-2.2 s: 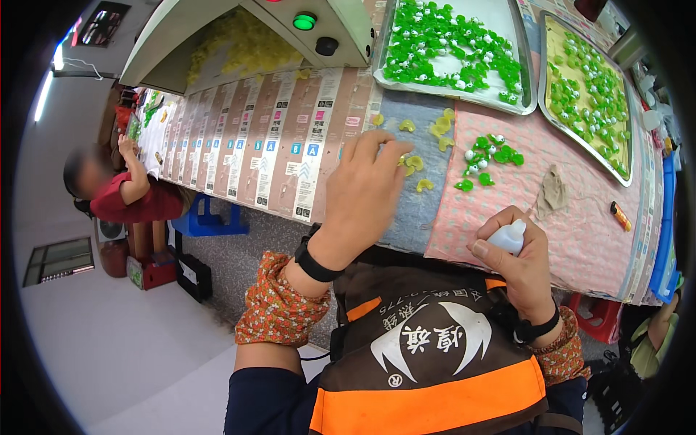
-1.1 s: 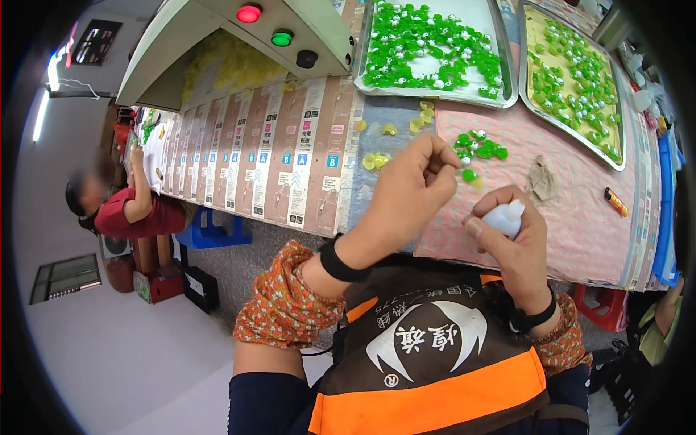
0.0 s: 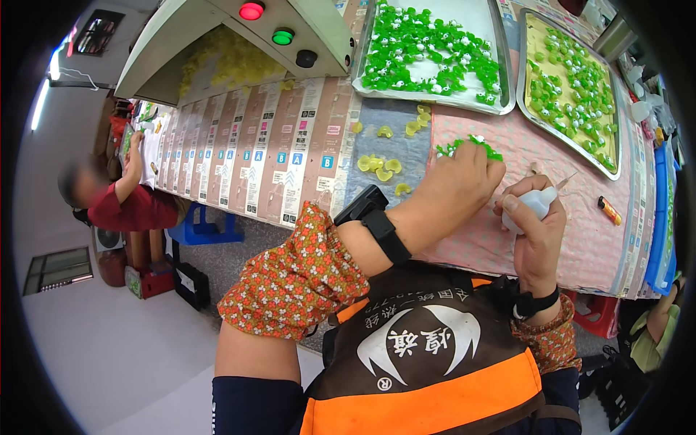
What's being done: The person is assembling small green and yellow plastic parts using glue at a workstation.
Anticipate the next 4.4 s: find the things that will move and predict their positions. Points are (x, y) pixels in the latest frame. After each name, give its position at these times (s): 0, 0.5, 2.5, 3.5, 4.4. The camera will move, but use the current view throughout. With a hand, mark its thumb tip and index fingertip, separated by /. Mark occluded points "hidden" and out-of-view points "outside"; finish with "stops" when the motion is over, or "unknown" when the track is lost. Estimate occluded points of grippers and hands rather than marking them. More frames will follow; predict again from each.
white glue bottle: (530, 207) (526, 212) (532, 220) (524, 219) (505, 244)
handful of yellow plastic shell pieces: hidden hidden (228, 67) (339, 118) (343, 118)
left hand: (475, 180)/(480, 169) (468, 170)/(473, 160) (230, 63)/(236, 72) (382, 149)/(372, 143) (382, 212)/(386, 200)
right hand: (510, 199)/(518, 191) (505, 205)/(515, 197) (509, 218)/(518, 212) (504, 216)/(512, 209) (478, 247)/(492, 235)

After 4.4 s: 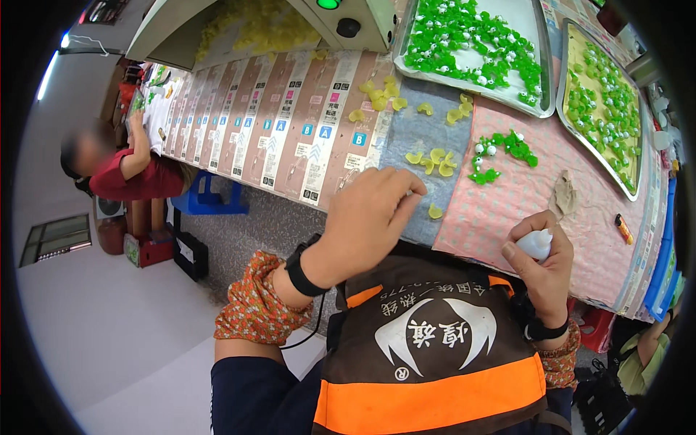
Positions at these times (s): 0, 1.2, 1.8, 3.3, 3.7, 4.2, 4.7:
white glue bottle: (533, 246) (512, 233) (504, 238) (521, 267) (493, 241) (481, 244) (508, 225)
yellow plastic shell piece: (435, 211) (479, 237) (466, 245) (425, 245) (458, 237) (458, 253) (474, 236)
left hand: (414, 198)/(420, 186) (468, 243)/(464, 234) (458, 245)/(460, 232) (425, 211)/(452, 202) (443, 212)/(475, 202) (440, 213)/(465, 199) (466, 246)/(471, 221)
right hand: (507, 246)/(521, 236) (486, 231)/(493, 224) (478, 243)/(491, 227) (493, 280)/(520, 244) (476, 244)/(488, 226) (471, 248)/(479, 228) (481, 227)/(500, 212)

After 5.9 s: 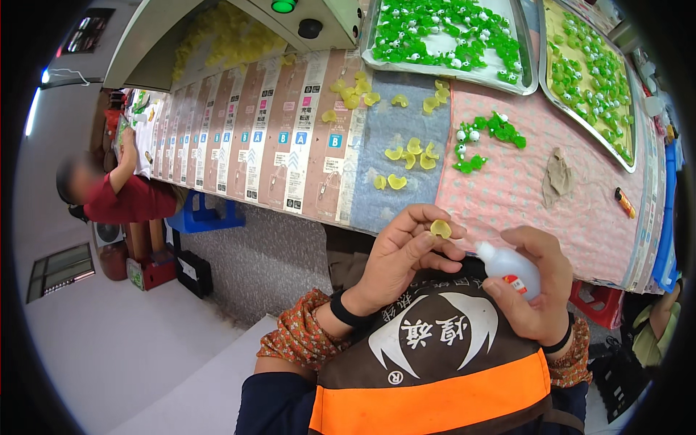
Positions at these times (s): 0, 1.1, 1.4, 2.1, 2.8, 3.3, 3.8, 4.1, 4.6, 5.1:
white glue bottle: (511, 271) (489, 247) (464, 243) (469, 239) (476, 237) (484, 243) (485, 241) (484, 231) (486, 228) (493, 229)
yellow plastic shell piece: (440, 228) (430, 244) (439, 245) (444, 238) (443, 242) (447, 239) (449, 243) (447, 235) (452, 245) (450, 241)
left hand: (429, 230)/(441, 216) (414, 211)/(445, 194) (427, 221)/(459, 200) (420, 215)/(443, 191) (430, 224)/(440, 192) (430, 225)/(445, 205) (443, 240)/(443, 231) (441, 238)/(436, 231) (445, 251)/(452, 231) (440, 248)/(446, 231)
right hand: (490, 278)/(510, 235) (462, 255)/(480, 232) (445, 250)/(462, 229) (450, 245)/(460, 221) (453, 246)/(465, 223) (457, 245)/(468, 228) (458, 249)/(472, 227) (455, 240)/(473, 222) (460, 238)/(476, 217) (470, 236)/(484, 212)

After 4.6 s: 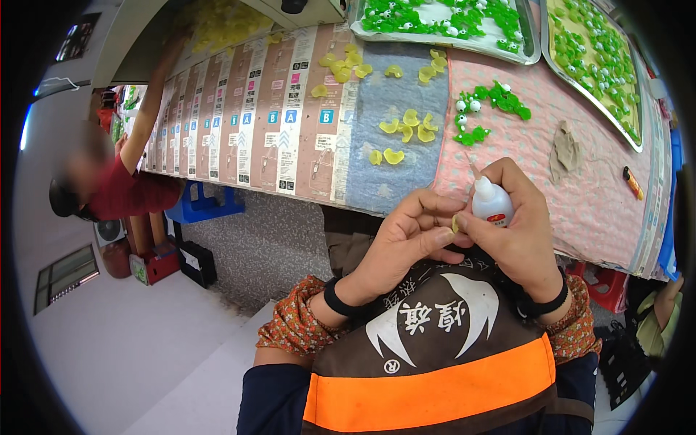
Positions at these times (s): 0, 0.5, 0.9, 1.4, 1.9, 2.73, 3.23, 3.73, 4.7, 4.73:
white glue bottle: (492, 204) (499, 206) (521, 262) (513, 276) (511, 270) (511, 266) (511, 265) (496, 271) (488, 265) (488, 265)
yellow plastic shell piece: (455, 223) (452, 219) (441, 218) (442, 227) (445, 230) (441, 218) (441, 218) (429, 208) stops
left hand: (448, 230)/(455, 208) (442, 227)/(448, 208) (431, 224)/(440, 204) (430, 233)/(441, 211) (433, 232)/(442, 215) (433, 229)/(437, 205) (430, 223)/(439, 205) (415, 214)/(428, 195) (421, 217)/(422, 194) (422, 218)/(422, 195)
right hand: (464, 215)/(480, 193) (475, 214)/(489, 188) (501, 274)/(514, 227) (490, 285)/(502, 255) (490, 278)/(501, 253) (492, 271)/(504, 248) (490, 269)/(504, 245) (475, 277)/(491, 250) (468, 271)/(483, 241) (468, 271)/(482, 240)

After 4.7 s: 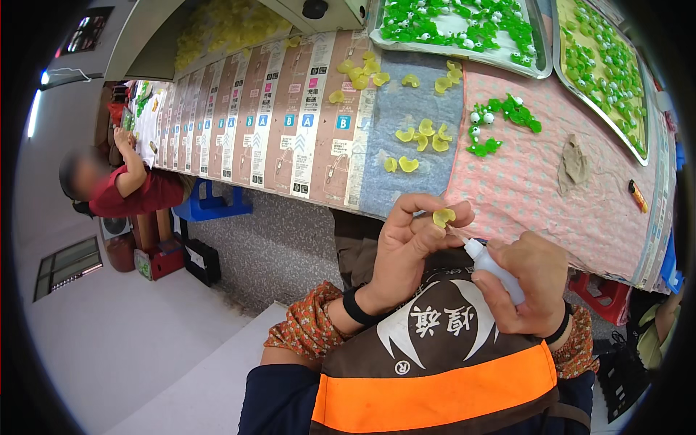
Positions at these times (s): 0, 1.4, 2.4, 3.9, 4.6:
white glue bottle: (497, 273) (612, 173) (603, 180) stops
yellow plastic shell piece: (444, 217) (458, 225) (445, 221) (452, 222) (459, 238)
green and white plastic figure: (493, 145) (493, 145) (490, 145) (497, 211) (455, 242)
left hand: (434, 225)/(435, 203) (446, 224)/(457, 214) (428, 223)/(445, 209) (437, 226)/(449, 208) (453, 253)/(451, 222)
right hand: (477, 278)/(492, 249) (607, 176)/(615, 156) (503, 147)/(496, 134) (515, 214)/(519, 205) (472, 252)/(472, 251)

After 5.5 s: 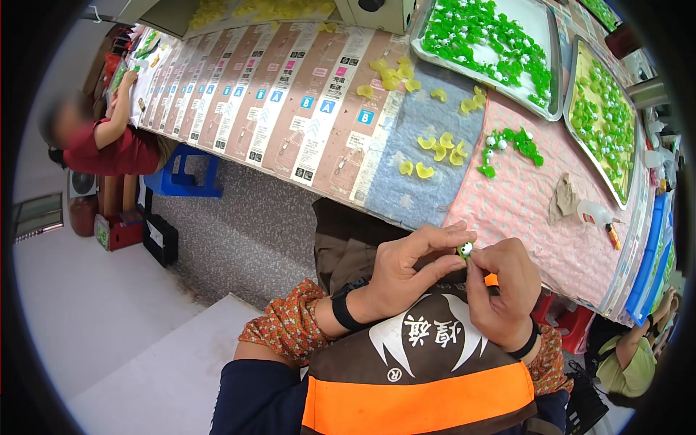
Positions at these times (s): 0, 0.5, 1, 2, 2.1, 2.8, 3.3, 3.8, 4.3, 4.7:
yellow plastic shell piece: (463, 252) (463, 249) (461, 249) (457, 259) (457, 259) (459, 248) (454, 239) (455, 240) (454, 245) (455, 248)
green and white plastic figure: (467, 250) (466, 248) (464, 248) (461, 258) (461, 259) (462, 247) (458, 238) (461, 238) (458, 245) (459, 247)
left hand: (450, 263)/(460, 237) (451, 251)/(461, 236) (451, 251)/(459, 243) (450, 259)/(452, 255) (450, 259)/(450, 256) (450, 252)/(460, 230) (445, 233)/(456, 231) (446, 234)/(449, 238) (445, 235)/(442, 241) (447, 236)/(442, 244)
right hand: (477, 261)/(482, 258) (476, 258)/(483, 255) (475, 259)/(478, 256) (471, 267)/(477, 266) (470, 268)/(476, 267) (474, 251)/(474, 242) (465, 252)/(465, 229) (467, 250)/(463, 227) (468, 250)/(464, 235) (468, 253)/(462, 241)

